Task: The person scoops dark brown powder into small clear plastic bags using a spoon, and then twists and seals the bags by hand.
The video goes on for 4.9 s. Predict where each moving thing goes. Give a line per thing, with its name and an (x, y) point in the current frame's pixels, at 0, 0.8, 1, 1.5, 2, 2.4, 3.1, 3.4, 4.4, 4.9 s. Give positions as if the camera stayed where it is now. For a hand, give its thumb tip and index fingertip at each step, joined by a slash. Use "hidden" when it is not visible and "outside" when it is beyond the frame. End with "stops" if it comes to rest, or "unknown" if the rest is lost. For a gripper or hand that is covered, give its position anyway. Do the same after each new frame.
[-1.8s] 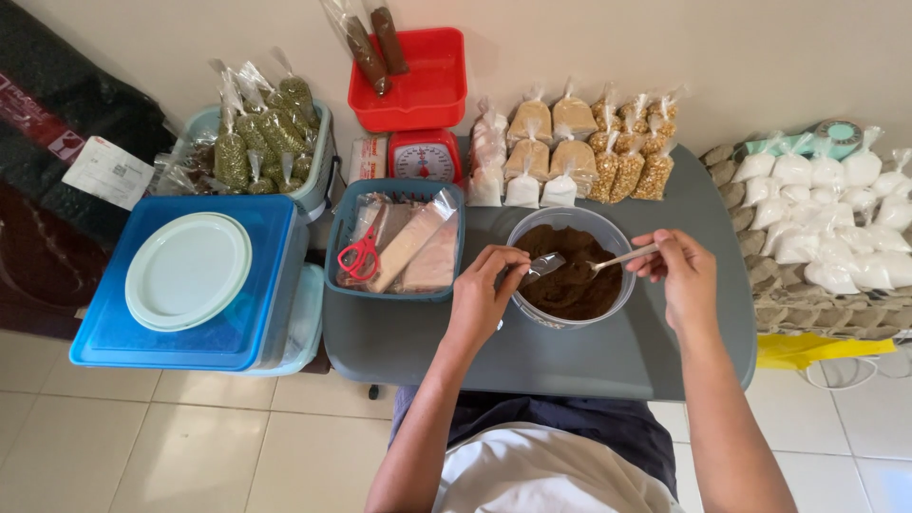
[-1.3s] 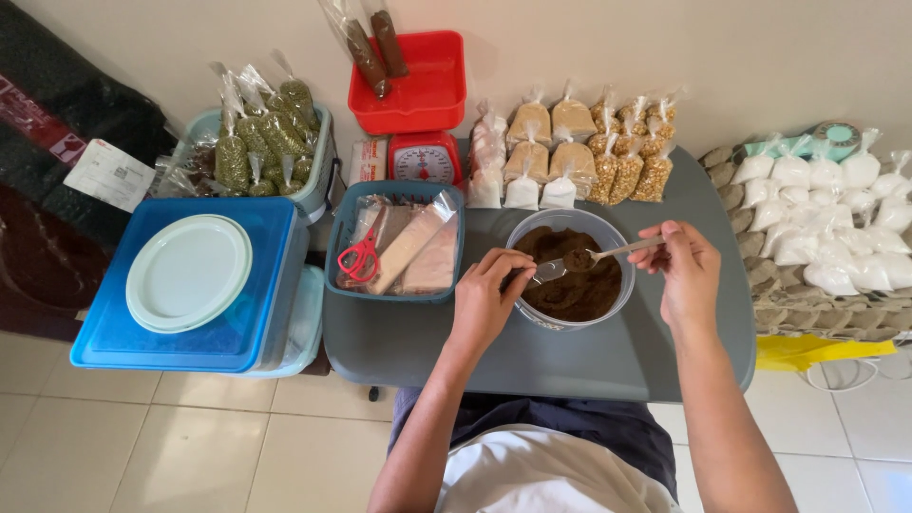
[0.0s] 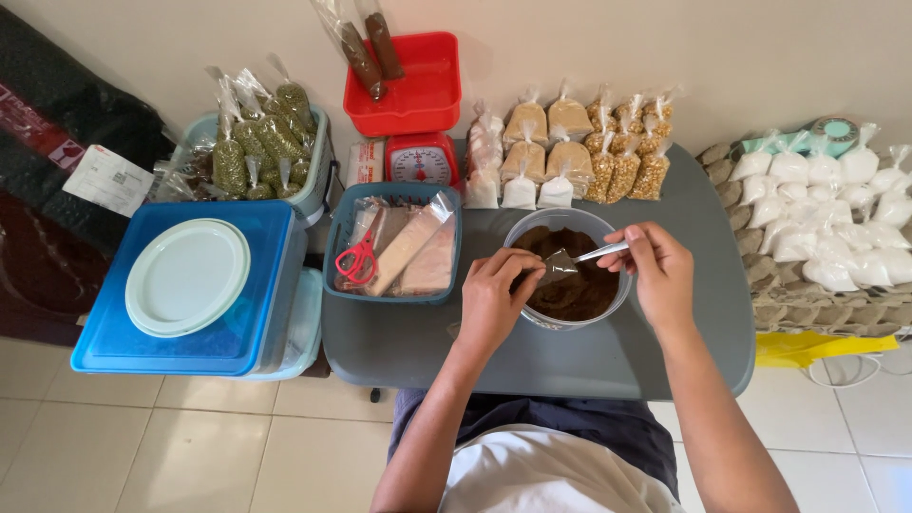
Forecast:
metal spoon: (594, 254) (596, 251) (605, 252) (640, 227) (624, 236) (594, 261) (578, 272) (573, 270) (615, 248) (613, 247)
small clear plastic bag: (533, 275) (533, 265) (536, 263) (522, 249) (502, 250) (503, 253) (520, 263) (520, 263) (528, 271) (530, 272)
left hand: (542, 267)/(539, 268) (541, 260)/(539, 259) (539, 253)/(541, 253) (513, 245)/(520, 247) (488, 241)/(491, 240) (489, 253)/(490, 249) (508, 263)/(511, 259) (509, 264)/(512, 260) (525, 264)/(527, 266) (528, 265)/(528, 266)
right hand: (631, 229)/(607, 241) (633, 257)/(612, 254) (645, 260)/(622, 251) (718, 229)/(684, 229) (686, 229)/(654, 231) (613, 244)/(599, 250) (582, 261)/(570, 266) (584, 257)/(571, 263) (670, 225)/(643, 234) (669, 222)/(642, 232)

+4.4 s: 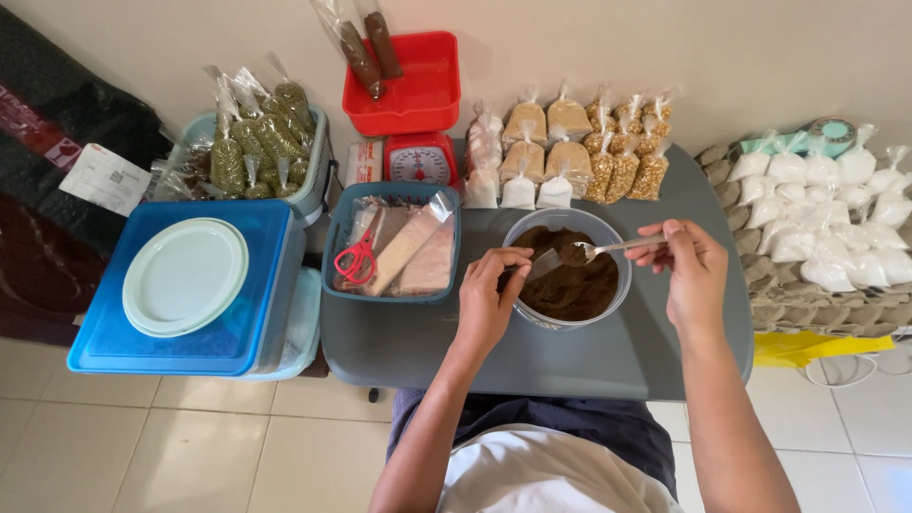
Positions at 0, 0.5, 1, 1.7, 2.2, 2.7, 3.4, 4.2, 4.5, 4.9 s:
metal spoon: (614, 248) (611, 248) (603, 251) (591, 249) (577, 245) (555, 238) (564, 241) (599, 272) (592, 275) (573, 281)
left hand: (525, 264)/(527, 266) (527, 265)/(528, 266) (532, 265)/(531, 265) (538, 270)/(538, 264) (533, 265)/(533, 263) (508, 254)/(512, 255) (504, 253)/(510, 254) (502, 255)/(504, 257) stops
right hand: (670, 226)/(643, 234) (669, 223)/(641, 232) (659, 225)/(634, 235) (639, 221)/(615, 235) (597, 225)/(591, 240) (583, 222)/(577, 234) (616, 236)/(594, 239) (618, 248)/(614, 251) (613, 255)/(631, 235) (540, 264)/(549, 249)

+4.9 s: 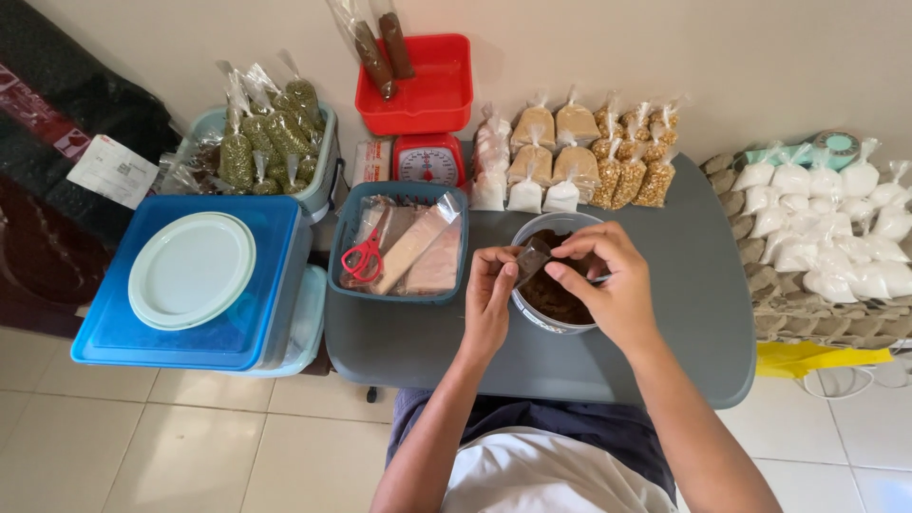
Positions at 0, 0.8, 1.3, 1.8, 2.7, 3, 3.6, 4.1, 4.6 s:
small clear plastic bag: (527, 262) (518, 257) (518, 264) (509, 266) (479, 270) (511, 268) (519, 272) stops
left hand: (510, 262)/(514, 263) (535, 285)/(513, 250) (530, 296)/(511, 258) (532, 302)/(504, 252) (481, 255)/(479, 245) (514, 264)/(514, 256) (524, 270)/(527, 256) (528, 274)/(526, 271) (531, 274)/(533, 261)
right hand: (549, 266)/(558, 251) (540, 230)/(547, 224) (552, 224)/(559, 219) (525, 247)/(530, 243) (574, 256)/(584, 237) (633, 265)/(645, 253) (606, 267)/(602, 265) (616, 268)/(605, 275) (633, 259)/(615, 267)

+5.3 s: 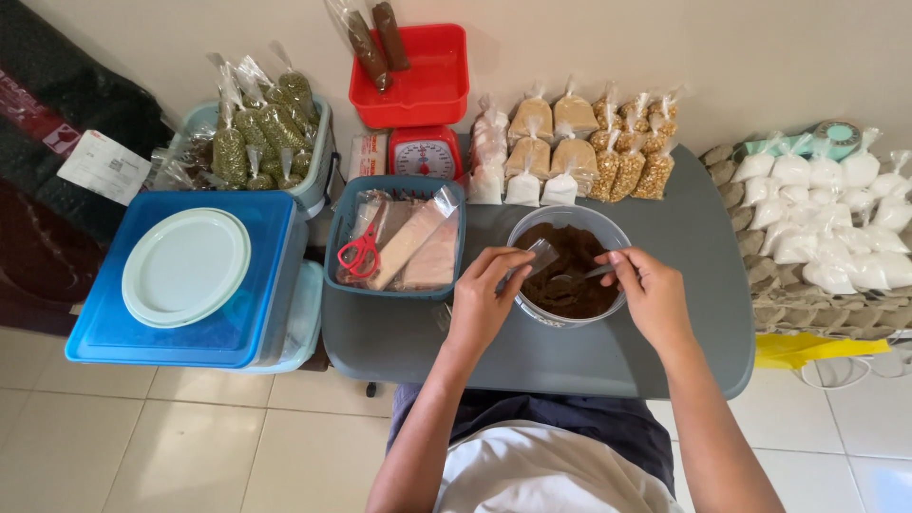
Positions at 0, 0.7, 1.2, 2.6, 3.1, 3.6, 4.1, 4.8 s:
metal spoon: (593, 272) (629, 259) (623, 258) (628, 247) (626, 247) (620, 252) (603, 256) (590, 262)
small clear plastic bag: (519, 271) (524, 279) (524, 283) (525, 285) (526, 286) (532, 284) stops
left hand: (529, 269)/(533, 256) (537, 274)/(543, 269) (540, 280)/(543, 277) (539, 284)/(546, 275) (542, 284)/(540, 278) (544, 282)/(541, 278) (549, 279)/(545, 276) (549, 276)/(551, 262)
right hand: (613, 256)/(598, 263) (689, 236)/(661, 244) (674, 231)/(647, 242) (692, 216)/(663, 228) (686, 215)/(659, 228) (675, 213)/(649, 228) (652, 217)/(627, 231) (597, 251)/(590, 249)

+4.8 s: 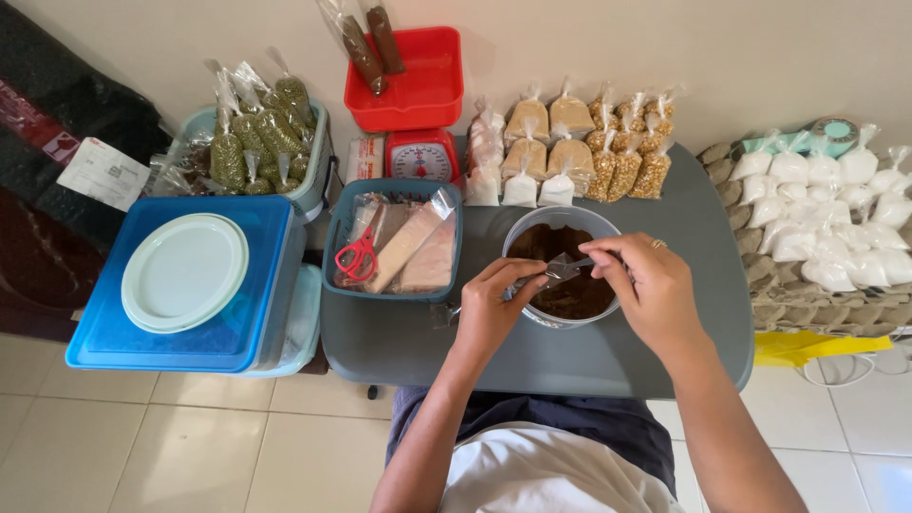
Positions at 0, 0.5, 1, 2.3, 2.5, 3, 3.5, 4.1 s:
metal spoon: (584, 262) (576, 260) (624, 235) (576, 270) (584, 266) (628, 249) (622, 248) (611, 251)
left hand: (545, 276)/(547, 263) (530, 272)/(532, 264) (520, 270)/(522, 264) (527, 269)/(527, 263) (525, 269)/(525, 263) (530, 271)/(530, 264) (535, 273)/(536, 264) (545, 269)/(545, 264)
right hand: (592, 251)/(585, 249) (602, 257)/(586, 258) (691, 214)/(668, 223) (592, 257)/(578, 262) (613, 247)/(597, 251) (687, 228)/(662, 232) (680, 217)/(657, 230) (667, 218)/(643, 230)

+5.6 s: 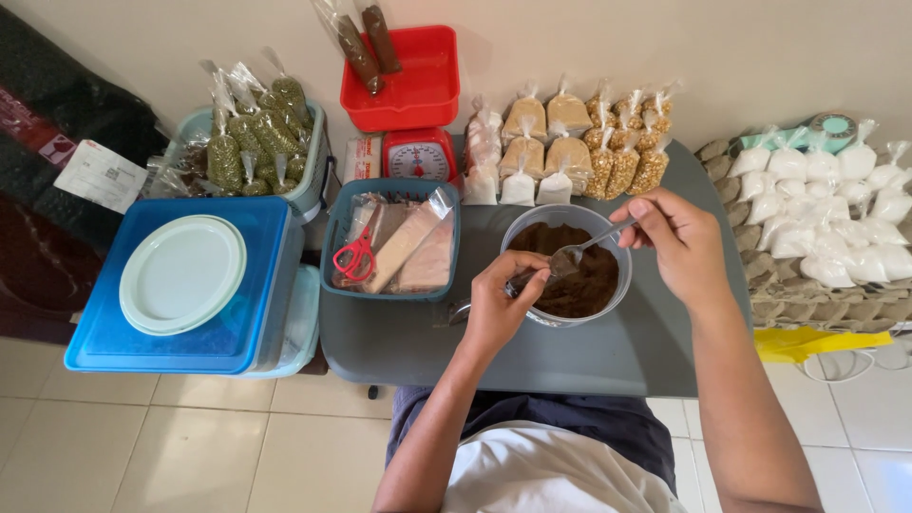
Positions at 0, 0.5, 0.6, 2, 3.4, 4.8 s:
metal spoon: (596, 239) (589, 248) (586, 247) (574, 255) (592, 256) (603, 235)
small clear plastic bag: (527, 278) (529, 276) (529, 274) (516, 259) (520, 264) (528, 274)
left hand: (543, 271)/(544, 267) (542, 268)/(542, 263) (538, 267)/(538, 262) (508, 259)/(510, 258) (516, 261)/(518, 260) (542, 265)/(541, 262)
right hand: (635, 198)/(617, 218) (610, 227)/(597, 241) (617, 225)/(602, 239) (584, 247)/(577, 249) (633, 231)/(613, 238) (647, 191)/(629, 209)

